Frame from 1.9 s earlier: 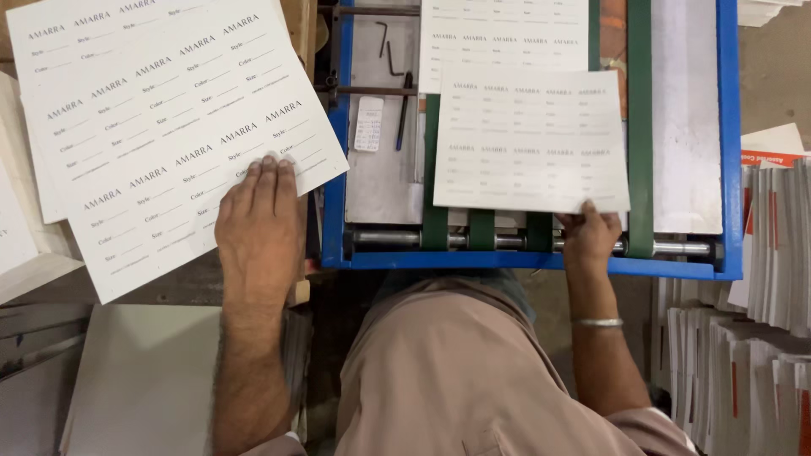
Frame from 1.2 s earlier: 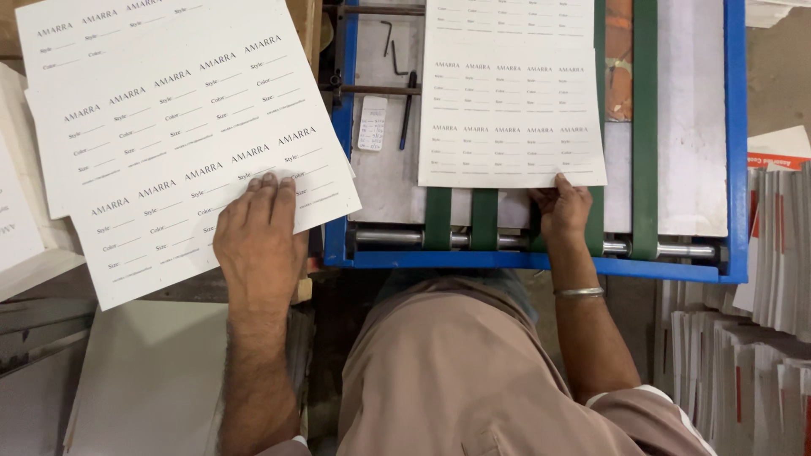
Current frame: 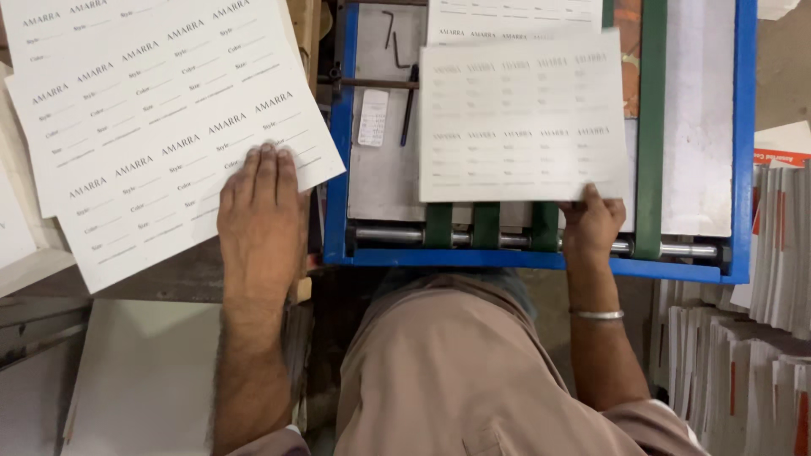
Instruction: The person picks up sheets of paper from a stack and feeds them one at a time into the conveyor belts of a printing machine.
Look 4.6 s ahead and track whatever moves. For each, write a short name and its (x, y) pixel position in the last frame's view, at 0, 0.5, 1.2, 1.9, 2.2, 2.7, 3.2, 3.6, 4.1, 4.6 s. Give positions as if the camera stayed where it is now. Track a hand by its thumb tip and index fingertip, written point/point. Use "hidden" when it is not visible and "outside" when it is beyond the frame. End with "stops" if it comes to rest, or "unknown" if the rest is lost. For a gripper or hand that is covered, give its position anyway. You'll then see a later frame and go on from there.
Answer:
printed white label sheet: (522, 119) (514, 132) (512, 56) (512, 56) (512, 56) (512, 56) hidden hidden hidden hidden
printed white label sheet: (177, 142) (171, 154) (190, 155) (523, 126) (517, 163) (517, 121) (531, 79) stops
printed white label sheet: hidden hidden (80, 53) (157, 83) (151, 91) (194, 126) (256, 123) (428, 128) (514, 159) (512, 119)
printed white label sheet: hidden hidden hidden hidden hidden hidden (83, 142) (83, 142) (180, 124) (185, 121)
left hand: (299, 190)/(283, 157) (280, 194)/(263, 162) (304, 202)/(288, 155) (281, 161)/(254, 126) (262, 137)/(244, 129) (309, 188)/(303, 171) (325, 204)/(327, 162) (383, 208)/(358, 163) (300, 180)/(302, 164) (312, 203)/(302, 170)
right hand: (588, 181)/(591, 182) (574, 190)/(572, 185) (504, 186)/(493, 173) (590, 189)/(589, 185) (575, 228)/(576, 216) (570, 174)/(565, 168) (491, 195)/(480, 181) (535, 182)/(528, 177) (569, 219)/(571, 213) (554, 180)/(544, 178)

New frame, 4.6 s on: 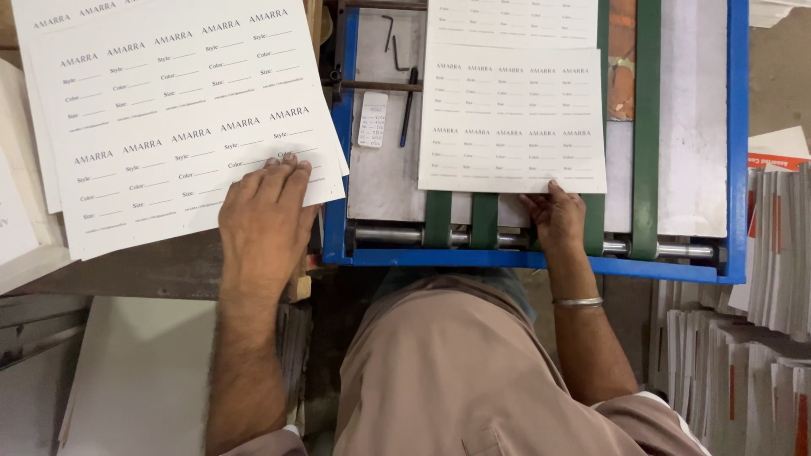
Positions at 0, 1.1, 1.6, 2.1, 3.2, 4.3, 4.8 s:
printed white label sheet: (512, 120) (516, 34) (516, 34) (516, 34) hidden hidden hidden
printed white label sheet: (188, 120) (418, 141) (511, 156) (514, 115) (506, 32) hidden hidden
printed white label sheet: hidden (250, 107) (181, 113) (182, 123) (531, 133) (514, 78) (514, 78)
printed white label sheet: hidden hidden hidden hidden (185, 118) (193, 126) (344, 119)
left hand: (313, 202)/(303, 170) (321, 189)/(320, 158) (306, 189)/(293, 162) (308, 200)/(297, 167) (305, 183)/(293, 150) (315, 221)/(305, 185) (447, 238)/(438, 191)
right hand: (554, 181)/(544, 180) (495, 183)/(488, 184) (577, 226)/(575, 228) (567, 176)/(557, 174) (602, 194)/(605, 189) (547, 187)/(538, 182) (452, 206)/(441, 187)

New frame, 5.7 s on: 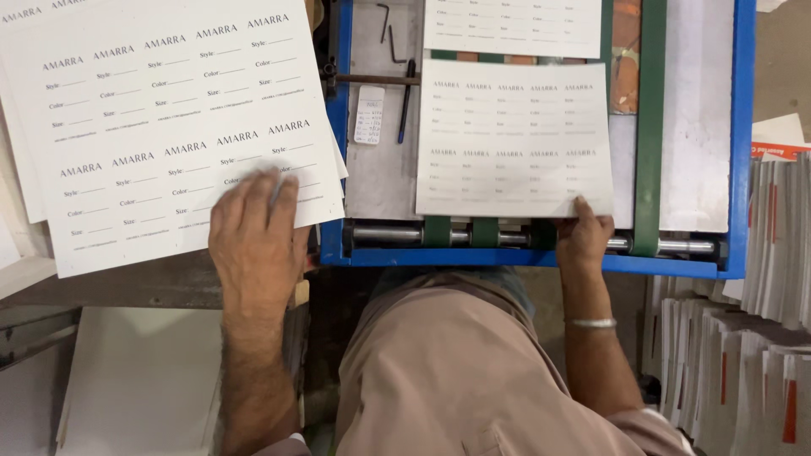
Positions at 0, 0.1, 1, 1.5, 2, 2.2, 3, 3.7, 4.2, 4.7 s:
printed white label sheet: (514, 138) (513, 120) (508, 46) (508, 46) (508, 46) (508, 46) hidden hidden hidden hidden
printed white label sheet: (181, 133) (181, 137) (311, 131) (523, 120) (513, 130) (515, 112) (520, 48) (520, 48) (520, 48) hidden
printed white label sheet: hidden hidden (110, 136) (179, 118) (177, 134) (183, 135) (345, 145) (515, 154) (512, 107) (516, 37)
printed white label sheet: hidden hidden hidden hidden hidden hidden (133, 126) (184, 132) (188, 138) (193, 137)
left hand: (305, 209)/(287, 181) (293, 205)/(281, 176) (400, 218)/(404, 178) (300, 202)/(287, 164) (293, 201)/(268, 172) (282, 204)/(276, 175) (431, 236)/(426, 185) (298, 194)/(278, 157) (299, 207)/(284, 172) (285, 205)/(279, 160)
right hand: (579, 197)/(582, 188) (576, 175)/(580, 166) (444, 231)/(426, 201) (598, 188)/(603, 173) (587, 186)/(587, 182) (577, 161)/(574, 153) (447, 219)/(439, 196) (575, 213)/(582, 204) (565, 154)/(563, 146) (510, 182)/(501, 172)

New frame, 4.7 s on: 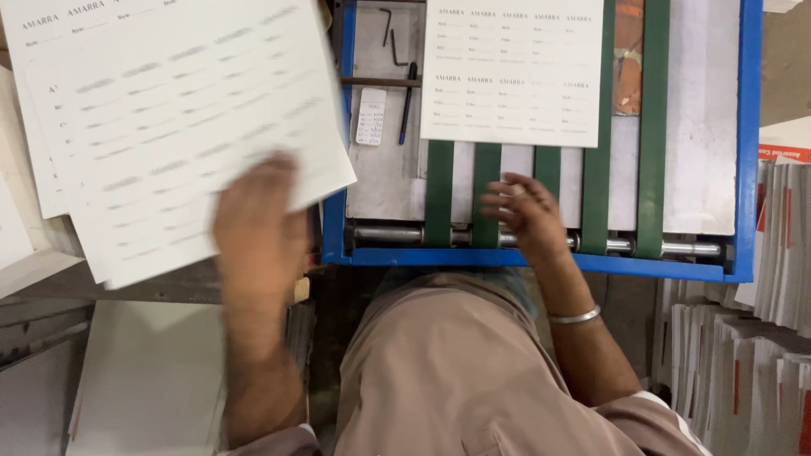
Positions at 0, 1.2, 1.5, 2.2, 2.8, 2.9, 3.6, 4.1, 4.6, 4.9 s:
printed white label sheet: (205, 139) (518, 129) (522, 109) (521, 25) (521, 25) (521, 25) hidden hidden hidden hidden
printed white label sheet: hidden (202, 150) (205, 140) (363, 135) (521, 164) (520, 154) (543, 74) stops
printed white label sheet: hidden hidden hidden (155, 145) (206, 146) (211, 145) (202, 136) (351, 137) (554, 162) (539, 158)
printed white label sheet: hidden hidden hidden hidden hidden hidden hidden (133, 126) (193, 134) (200, 130)
left hand: (292, 207)/(287, 162) (309, 207)/(303, 188) (271, 204)/(263, 176) (419, 237)/(405, 198) (304, 188)/(301, 170) (308, 191)/(306, 180) (259, 201)/(256, 169) (452, 229)/(440, 188) (277, 172)/(277, 147) (285, 177)/(285, 153)
right hand: (515, 186)/(507, 176) (576, 185)/(580, 175) (561, 170)/(552, 166) (503, 191)/(487, 184) (575, 222)/(582, 211) (573, 213)/(576, 204) (578, 178)/(575, 176) (467, 206)/(460, 199) (598, 219)/(597, 207) (578, 213)/(573, 205)

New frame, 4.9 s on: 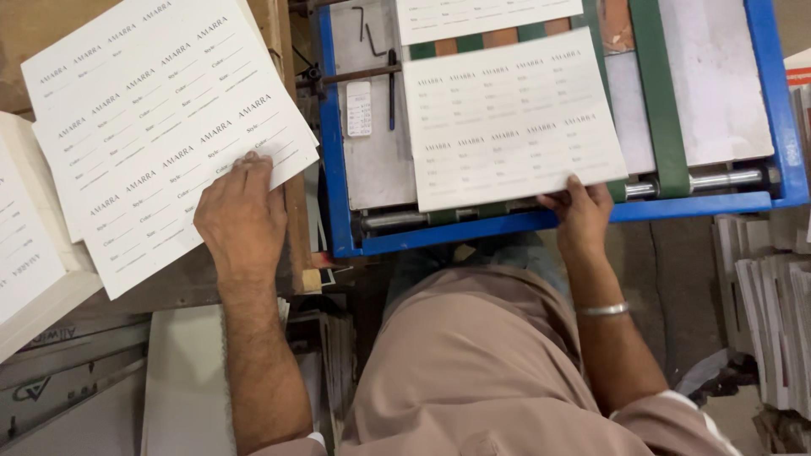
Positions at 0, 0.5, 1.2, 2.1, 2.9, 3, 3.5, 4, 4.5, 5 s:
printed white label sheet: (511, 122) (506, 74) (468, 5) (468, 5) hidden hidden hidden hidden hidden hidden
printed white label sheet: (175, 149) (172, 149) (126, 154) (494, 104) (483, 31) (460, 10) (460, 10) (460, 10) (460, 10) hidden
printed white label sheet: hidden hidden hidden (144, 157) (169, 162) (171, 169) (307, 119) (514, 94) (502, 72) (489, 36)
printed white label sheet: hidden hidden hidden hidden hidden hidden (111, 168) (151, 149) (165, 159) (165, 162)
left hand: (268, 183)/(263, 160) (266, 194)/(258, 165) (211, 193)/(202, 169) (254, 181)/(248, 155) (284, 197)/(271, 166) (288, 202)/(271, 170) (403, 198)/(399, 160) (273, 181)/(257, 154) (286, 186)/(258, 161) (270, 204)/(253, 165)
right hand: (575, 174)/(569, 167) (551, 130)/(536, 132) (494, 171)/(479, 164) (587, 160)/(583, 153) (552, 115)/(542, 116) (544, 130)/(536, 131) (415, 186)/(399, 171) (588, 143)/(586, 144) (567, 119)/(559, 116) (534, 137)/(525, 133)

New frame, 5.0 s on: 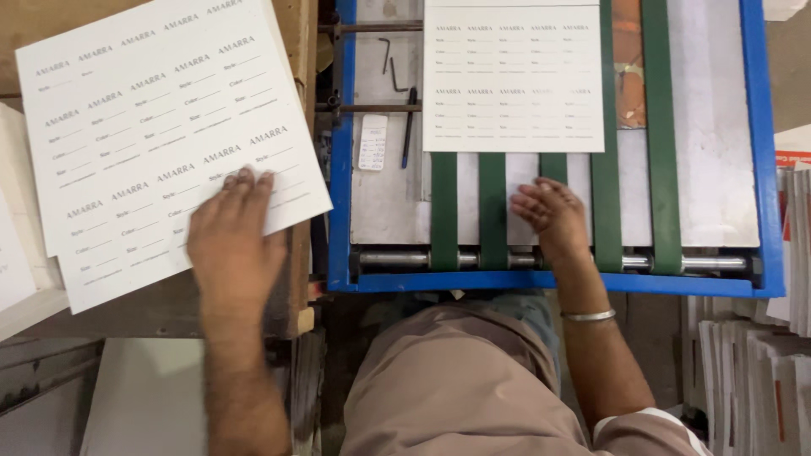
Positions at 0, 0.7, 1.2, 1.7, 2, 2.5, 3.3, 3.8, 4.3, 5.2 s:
printed white label sheet: (177, 167) (477, 120) (511, 145) (511, 95) (509, 76) (503, 37) (503, 37) hidden hidden hidden
printed white label sheet: hidden (155, 109) (155, 110) (151, 112) (156, 118) (239, 136) (511, 128) (507, 93) (484, 57) (484, 57)
printed white label sheet: hidden hidden hidden hidden hidden (64, 157) (148, 115) (168, 142) (295, 171) (512, 164)
left hand: (277, 220)/(266, 179) (293, 192)/(252, 143) (250, 177)/(239, 160) (254, 188)/(247, 170) (263, 199)/(252, 172) (338, 200)/(328, 168) (259, 183)/(242, 157) (281, 219)/(270, 187) (406, 240)/(403, 204) (515, 334)/(518, 267)
right hand: (545, 182)/(536, 177) (570, 177)/(571, 170) (579, 203)/(573, 200) (562, 150)/(552, 145) (553, 128)/(541, 122) (468, 189)/(452, 176) (582, 190)/(580, 178) (562, 161)/(551, 159) (441, 232)/(427, 208) (605, 226)/(604, 219)

